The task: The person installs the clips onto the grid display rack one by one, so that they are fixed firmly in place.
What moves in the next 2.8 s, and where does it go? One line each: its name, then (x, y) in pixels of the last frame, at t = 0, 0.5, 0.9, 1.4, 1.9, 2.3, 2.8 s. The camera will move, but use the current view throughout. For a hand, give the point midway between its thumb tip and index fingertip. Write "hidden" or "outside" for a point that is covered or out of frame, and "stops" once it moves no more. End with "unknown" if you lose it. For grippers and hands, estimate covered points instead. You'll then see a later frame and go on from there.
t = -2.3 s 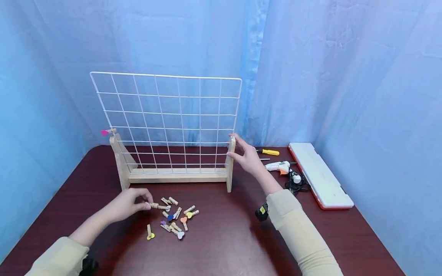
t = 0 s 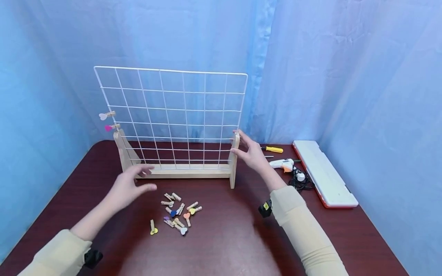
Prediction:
yellow heart clip: (153, 228) (153, 227) (155, 224) (153, 191) (111, 130) (89, 106) (97, 100)
left hand: (160, 176) (163, 227) (165, 226) (160, 192) (113, 127) (89, 105) (95, 97)

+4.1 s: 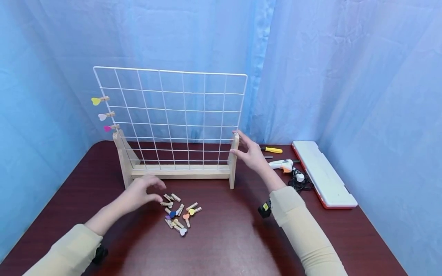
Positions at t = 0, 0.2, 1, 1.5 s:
white heart clip: (166, 204) (166, 204) (167, 197) (149, 155)
left hand: (169, 192) (173, 201) (175, 194) (153, 154)

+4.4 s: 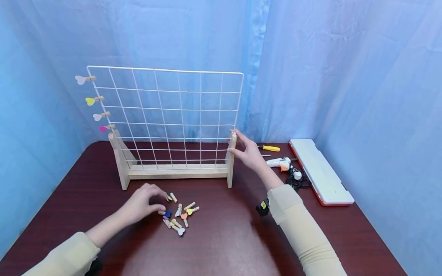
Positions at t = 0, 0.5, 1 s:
navy heart clip: (166, 214) (167, 213) (155, 161)
left hand: (171, 200) (175, 212) (162, 158)

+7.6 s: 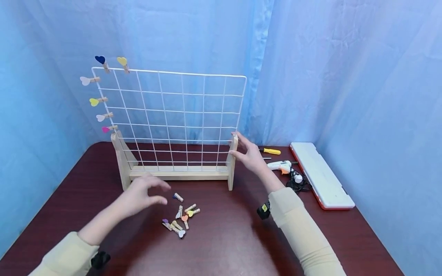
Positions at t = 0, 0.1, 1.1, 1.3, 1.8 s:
purple heart clip: (166, 224) (166, 224) (166, 209) (165, 187) (151, 116)
left hand: (173, 194) (174, 206) (171, 204) (169, 184) (157, 113)

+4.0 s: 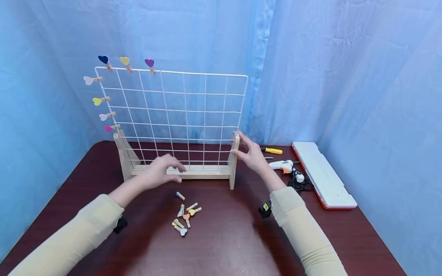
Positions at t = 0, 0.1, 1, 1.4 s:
navy heart clip: (180, 195) (180, 195) (181, 187) (179, 165)
left hand: (188, 175) (186, 183) (184, 186) (186, 165)

